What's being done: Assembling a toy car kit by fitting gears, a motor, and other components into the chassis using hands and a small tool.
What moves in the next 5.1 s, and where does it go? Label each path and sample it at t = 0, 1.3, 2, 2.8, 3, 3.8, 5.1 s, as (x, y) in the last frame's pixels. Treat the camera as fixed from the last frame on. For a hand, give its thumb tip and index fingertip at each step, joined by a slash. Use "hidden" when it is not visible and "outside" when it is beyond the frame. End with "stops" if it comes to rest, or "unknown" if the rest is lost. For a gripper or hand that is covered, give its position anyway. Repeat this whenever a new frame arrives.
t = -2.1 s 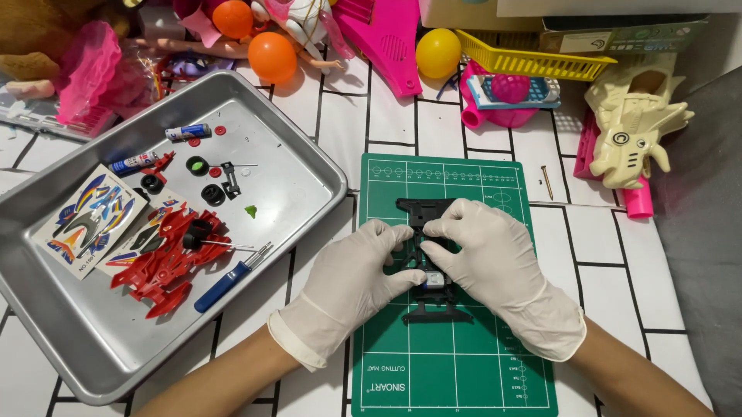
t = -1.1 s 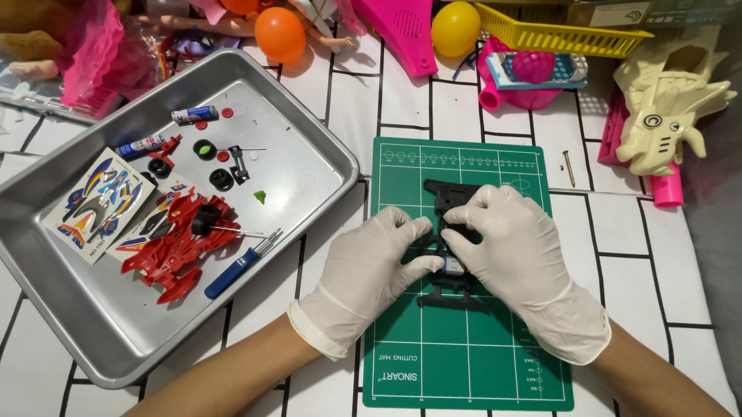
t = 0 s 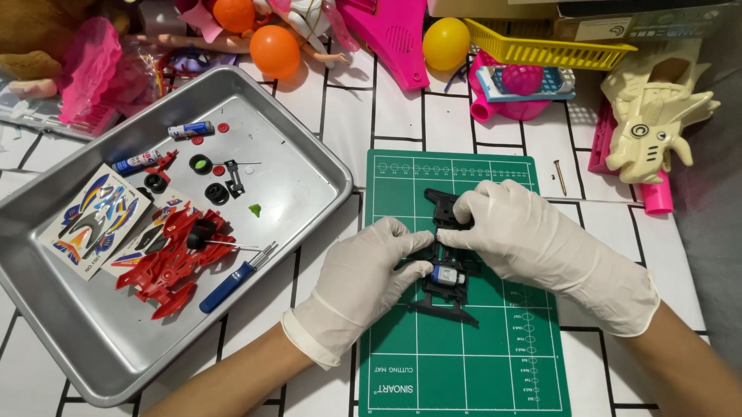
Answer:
small silver and blue motor: (445, 275) (445, 275) (445, 275) (460, 279) stops
left hand: (429, 267)/(430, 240) (440, 274)/(426, 248) (462, 296)/(438, 216) (456, 282)/(453, 263) (459, 281)/(455, 269) (452, 269)/(450, 261) (460, 284)/(448, 267)
right hand: (480, 229)/(448, 231) (488, 225)/(473, 214) (466, 223)/(454, 207) (465, 287)/(457, 274) (460, 284)/(459, 275) (488, 265)/(476, 251) (476, 278)/(464, 262)

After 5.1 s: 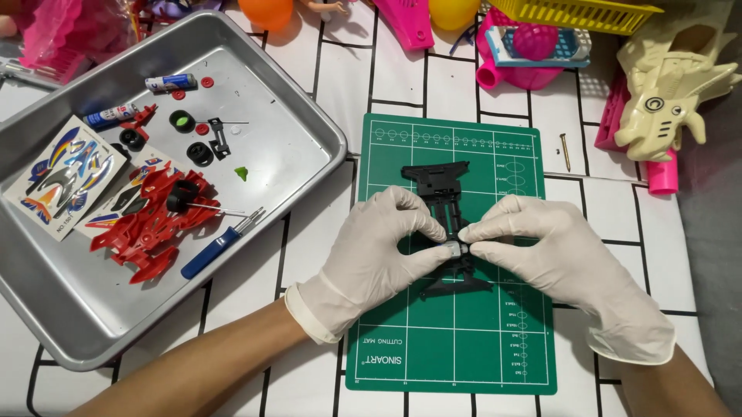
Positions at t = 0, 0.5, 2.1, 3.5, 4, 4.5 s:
small silver and blue motor: (453, 249) (452, 248) (446, 248) (453, 271) stops
left hand: (456, 257)/(444, 239) (455, 254)/(436, 240) (439, 248)/(439, 240) (473, 279)/(494, 219) (613, 385)/(592, 398) (582, 402)/(564, 402)
right hand: (473, 252)/(461, 235) (465, 250)/(461, 246) (454, 243)/(442, 228) (427, 235)/(448, 163) (463, 229)/(473, 177) (495, 234)/(479, 217)

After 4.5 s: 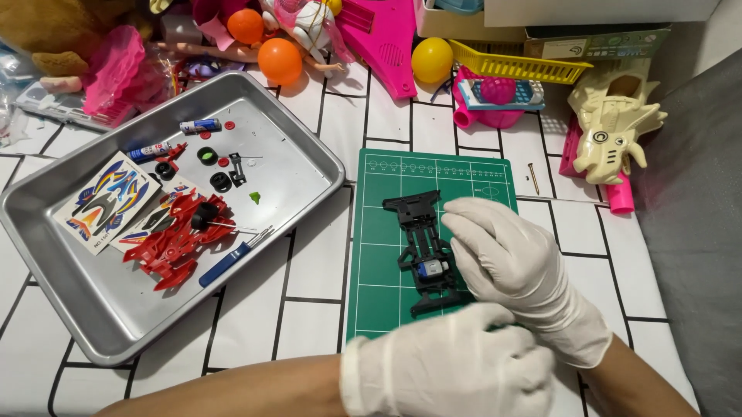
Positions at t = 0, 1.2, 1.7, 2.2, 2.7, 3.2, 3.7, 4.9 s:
left hand: (542, 373)/(529, 376) (421, 265)/(418, 262) (418, 265)/(415, 258) (421, 270)/(416, 258) (421, 277)/(413, 261) (399, 245)/(405, 231) (399, 265)/(408, 188) (180, 230)/(179, 190)
right hand: (462, 233)/(449, 221) (431, 270)/(428, 256) (429, 269)/(425, 254) (422, 270)/(423, 262) (420, 270)/(419, 263) (456, 244)/(448, 234) (448, 248)/(440, 237) (456, 251)/(449, 237)

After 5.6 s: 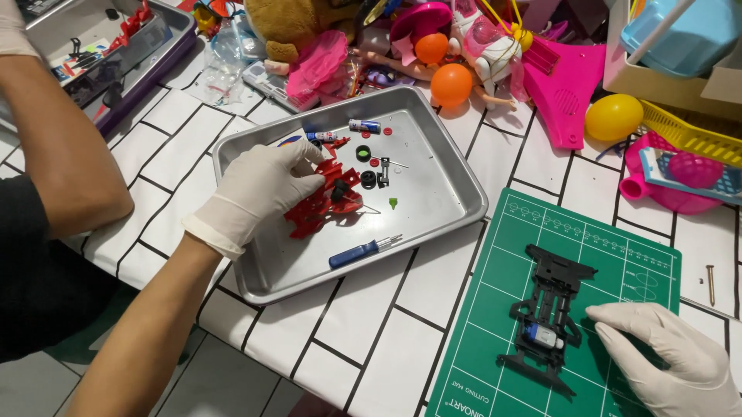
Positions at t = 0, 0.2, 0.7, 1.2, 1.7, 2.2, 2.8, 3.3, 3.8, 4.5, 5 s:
black wheel with metal axle: (339, 192) (341, 183) (338, 174) (504, 273) (556, 334) (554, 340) (553, 340) (557, 340) (556, 352) stops
left hand: (319, 179)/(320, 168) (336, 185)/(331, 171) (336, 181)/(338, 160) (505, 289)/(514, 260) (552, 346)/(568, 321) (554, 350)/(578, 325) (549, 357)/(571, 317) (558, 361)/(576, 318) (547, 372)/(568, 329) (548, 363)/(563, 338) (544, 369)/(572, 339)
right hand: (600, 333)/(591, 312) (599, 332)/(593, 313) (599, 334)/(591, 312) (590, 365)/(598, 309) (569, 349)/(566, 339) (566, 355)/(560, 368) (565, 352)/(563, 348) (576, 349)/(575, 337) (590, 361)/(569, 354) (587, 362)/(565, 359) (567, 364)/(561, 377)

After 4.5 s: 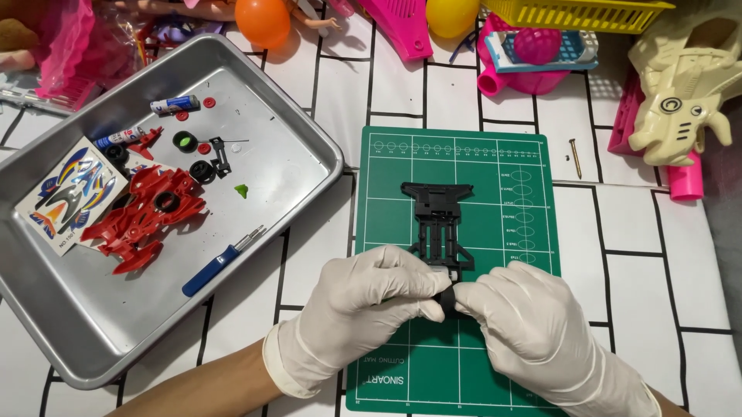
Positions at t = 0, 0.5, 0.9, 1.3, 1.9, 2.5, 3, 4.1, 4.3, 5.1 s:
black wheel with metal axle: (445, 299) (444, 302) (442, 303) (446, 297) (428, 283) (432, 300) (431, 285) (446, 289) (484, 272) (491, 260)
left hand: (437, 314)/(440, 287) (438, 318)/(450, 284) (431, 301)/(448, 288) (435, 315)/(445, 275) (427, 307)/(426, 261) (427, 306)/(438, 277) (428, 303)/(429, 258) (435, 313)/(442, 255) (418, 292)/(428, 253) (175, 147)/(188, 130)
right hand: (477, 293)/(458, 297) (459, 303)/(458, 317) (457, 304)/(454, 306) (462, 305)/(464, 329) (477, 293)/(464, 282) (477, 305)/(468, 306) (468, 288)/(458, 276) (468, 293)/(457, 280) (505, 277)/(481, 272) (500, 259)/(480, 255)

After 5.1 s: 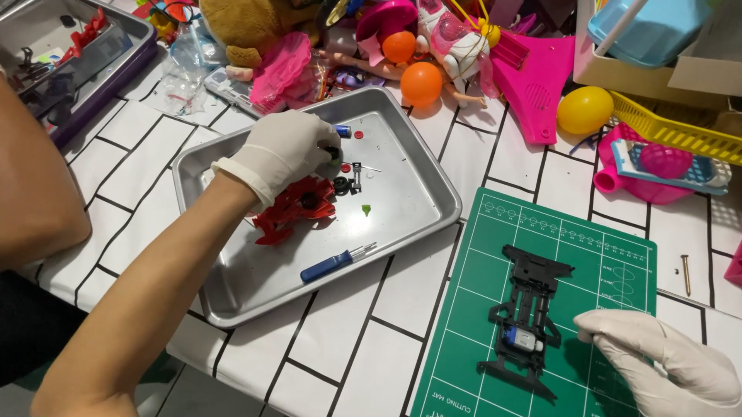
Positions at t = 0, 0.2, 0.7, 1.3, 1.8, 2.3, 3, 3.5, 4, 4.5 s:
black toy car chassis: (525, 319) (525, 319) (525, 319) (525, 319) (525, 319) (525, 319) (538, 299) (523, 318) (513, 312) (511, 310)
black wheel with metal axle: (586, 336) (585, 336) (584, 330) (578, 375) (566, 375) (563, 371) (551, 374) (542, 372) (546, 364) (548, 359)
small green gear: (332, 152) hidden hidden hidden hidden hidden hidden (523, 351) stops
left hand: (324, 159)/(335, 149) (316, 143)/(333, 135) (333, 161)/(332, 158) (518, 358)/(524, 355) (541, 336)/(521, 354) (534, 338)/(521, 356) (530, 347)/(531, 349) (482, 371)/(519, 298) (489, 383)/(503, 303) (494, 385)/(504, 304)
right hand: (596, 338)/(575, 328) (594, 338)/(576, 329) (593, 349)/(587, 328) (600, 382)/(587, 372) (587, 377)/(578, 371) (586, 375)/(578, 369) (569, 379)/(567, 375) (565, 378)/(559, 369) (572, 373)/(564, 363) (573, 365)/(564, 359)

